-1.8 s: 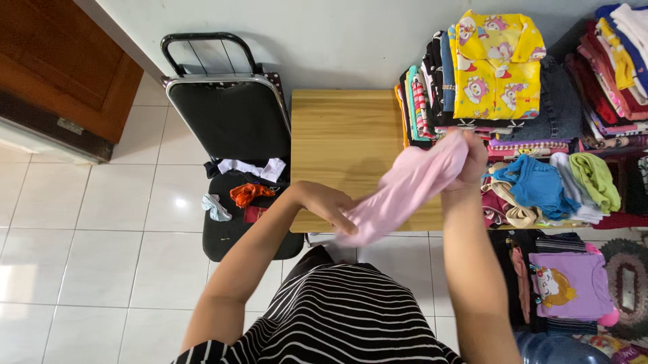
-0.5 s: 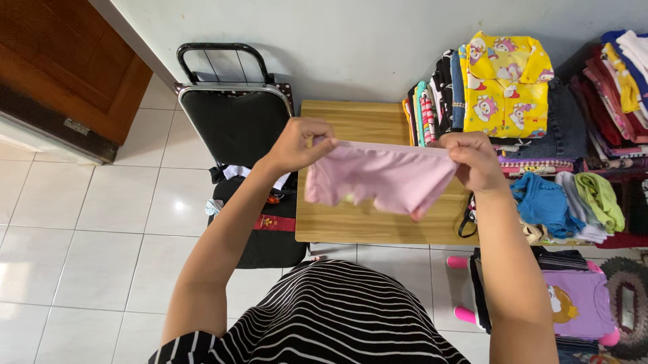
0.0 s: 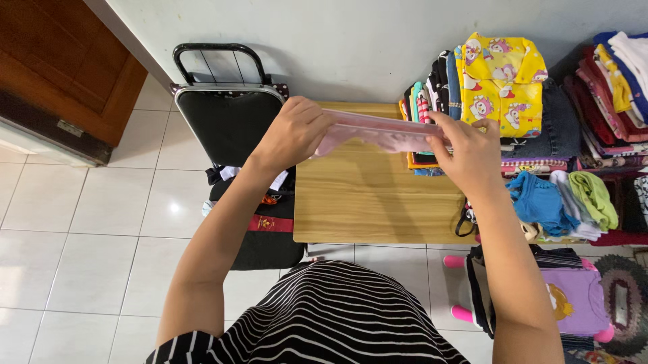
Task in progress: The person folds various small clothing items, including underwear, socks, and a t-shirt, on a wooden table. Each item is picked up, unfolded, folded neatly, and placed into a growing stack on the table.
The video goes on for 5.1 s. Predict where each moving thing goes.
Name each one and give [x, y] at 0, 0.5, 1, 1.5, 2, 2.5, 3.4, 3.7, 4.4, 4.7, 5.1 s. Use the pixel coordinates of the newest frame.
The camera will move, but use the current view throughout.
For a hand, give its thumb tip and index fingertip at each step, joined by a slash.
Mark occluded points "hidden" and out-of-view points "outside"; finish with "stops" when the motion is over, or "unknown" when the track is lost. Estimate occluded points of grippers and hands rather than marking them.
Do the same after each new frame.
pink underwear: [375, 133] [370, 151] [369, 179] [360, 181] [363, 181] [364, 179] [355, 206] [354, 206] [357, 196] [387, 185] [425, 199]
left hand: [327, 128]/[332, 120] [327, 119]/[325, 113] [328, 140]/[327, 135] [357, 167]/[360, 166] [351, 168]/[339, 136] [349, 166]/[348, 173] [335, 223]/[339, 218] [340, 203]/[337, 203] [334, 198]/[334, 191] [344, 197]/[345, 188] [357, 196]/[359, 186]
right hand: [429, 136]/[431, 121] [427, 140]/[433, 137] [413, 143]/[414, 144] [365, 168]/[365, 162] [379, 169]/[373, 164] [384, 169]/[380, 164] [373, 233]/[371, 221] [373, 212]/[377, 203] [350, 223]/[349, 202] [365, 207]/[379, 189] [399, 211]/[419, 198]

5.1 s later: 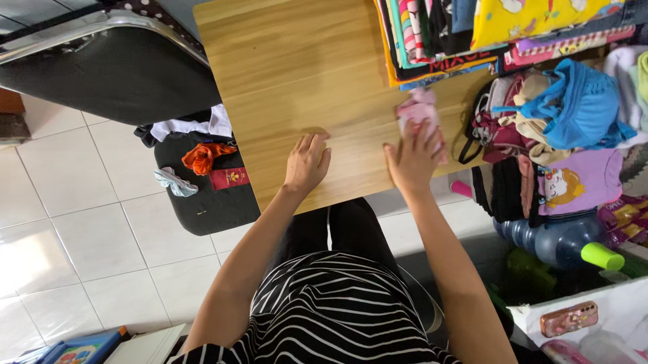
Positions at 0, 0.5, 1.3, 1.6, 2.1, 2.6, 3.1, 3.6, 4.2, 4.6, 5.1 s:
pink underwear: [420, 121] [439, 127] [418, 138] stops
orange underwear: [207, 157] [207, 157] [207, 157] [207, 157] [207, 157] [202, 162] [188, 168] [146, 202] [152, 207] [172, 219] [191, 221]
left hand: [327, 150]/[327, 137] [325, 165]/[325, 151] [221, 218]/[202, 207] [190, 233]/[168, 223] [159, 230]/[139, 221] [157, 226]/[140, 216] [158, 225]/[142, 215] [157, 225]/[129, 209] [133, 232]/[106, 207] [128, 211]/[147, 225] [142, 208]/[172, 209]
right hand: [387, 145]/[412, 120] [397, 147]/[420, 121] [249, 197]/[241, 165] [216, 204]/[199, 180] [205, 175]/[194, 159] [215, 164]/[211, 156] [197, 166]/[195, 164] [160, 187]/[153, 189] [173, 183]/[162, 189] [194, 182]/[187, 170] [219, 233]/[209, 210]

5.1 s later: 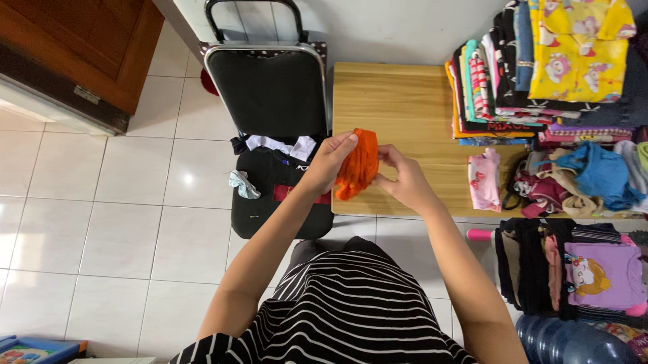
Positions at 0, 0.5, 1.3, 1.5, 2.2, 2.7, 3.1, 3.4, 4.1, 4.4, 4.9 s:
orange underwear: [357, 164] [382, 172] [409, 172] [416, 151] [410, 172] [402, 150] [379, 180] [378, 174] [370, 182] [376, 187] [389, 186]
left hand: [352, 137]/[365, 144] [376, 142]/[388, 147] [383, 143]/[390, 131] [346, 132]/[353, 121] [341, 152]/[342, 144] [350, 160]/[357, 152] [345, 209]/[342, 200] [352, 202]/[341, 189] [343, 192]/[337, 187] [342, 189]/[334, 187] [377, 182]/[369, 178]
right hand: [374, 176]/[376, 157] [393, 173]/[392, 155] [443, 160]/[441, 147] [474, 151]/[475, 140] [474, 164]/[465, 152] [455, 161]/[449, 149] [412, 207]/[414, 194] [404, 197]/[417, 182] [382, 168]/[388, 165] [376, 208]/[380, 192] [405, 198]/[410, 180]

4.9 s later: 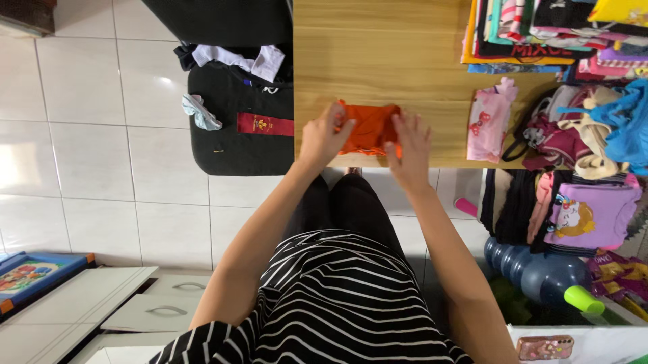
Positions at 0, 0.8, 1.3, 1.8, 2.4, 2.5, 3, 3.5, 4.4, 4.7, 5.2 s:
orange underwear: [367, 129] [384, 130] [375, 139] [426, 139] [481, 118] [481, 117] [482, 115] [477, 119] stops
left hand: [353, 121]/[342, 115] [373, 123]/[370, 110] [367, 149]/[354, 141] [424, 123]/[422, 118] [469, 113]/[484, 86] [462, 117]/[483, 91] [451, 127]/[467, 98] [391, 118]/[396, 90] [201, 149]/[183, 131] [184, 143]/[169, 124] [192, 135]/[176, 118]
right hand: [388, 142]/[397, 116] [414, 138]/[425, 124] [385, 139]/[394, 127] [447, 149]/[455, 132] [502, 140]/[520, 125] [496, 146]/[524, 131] [471, 141]/[499, 121] [417, 121]/[435, 89] [235, 129]/[227, 104] [234, 120]/[230, 97] [242, 102]/[246, 78]

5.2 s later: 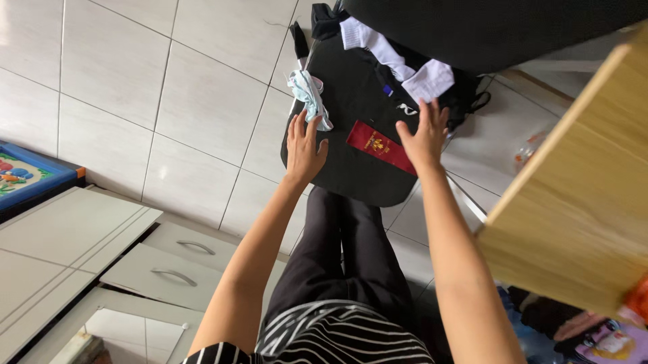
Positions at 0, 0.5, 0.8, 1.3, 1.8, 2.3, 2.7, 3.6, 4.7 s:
black shorts: [420, 93] [420, 93] [427, 90] [379, 107] [379, 108] [375, 108] [388, 120] outside outside
white sock with black sole: [375, 45] [375, 45] [369, 65] [328, 134] [328, 140] [325, 126] [311, 145] stops
white sock with ribbed cuff: [428, 81] [428, 81] [427, 100] [374, 164] [369, 173] stops
left hand: [324, 142]/[319, 116] [322, 140]/[323, 115] [323, 137]/[320, 120] [336, 143]/[318, 136] [324, 155]/[323, 156] [339, 162]/[338, 136] [337, 169]/[335, 147] outside/[483, 316] outside
right hand: [398, 125]/[420, 99] [387, 106]/[419, 67] [397, 111]/[414, 88] [344, 177]/[359, 158] [386, 146]/[420, 114] [389, 147]/[406, 139] [412, 149]/[427, 147] outside outside

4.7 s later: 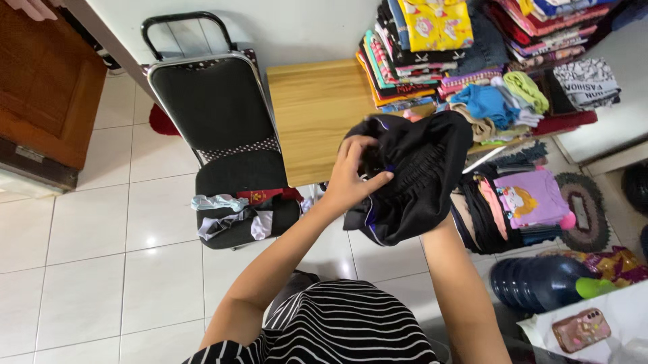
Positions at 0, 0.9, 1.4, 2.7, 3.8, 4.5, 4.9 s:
black shorts: [407, 177] [402, 190] [393, 213] [398, 193] [432, 200] [432, 157] [431, 177]
left hand: [386, 177]/[372, 148] [399, 151]/[403, 143] [423, 176]/[431, 179] [362, 132]/[347, 120] [360, 135]/[362, 111] [431, 149]/[438, 138] [407, 147]/[396, 102]
right hand: [422, 155]/[412, 138] [449, 209]/[452, 182] [438, 189]/[416, 185] [472, 175]/[487, 169] [517, 190]/[515, 174] [426, 166]/[463, 133] [465, 158]/[487, 115]

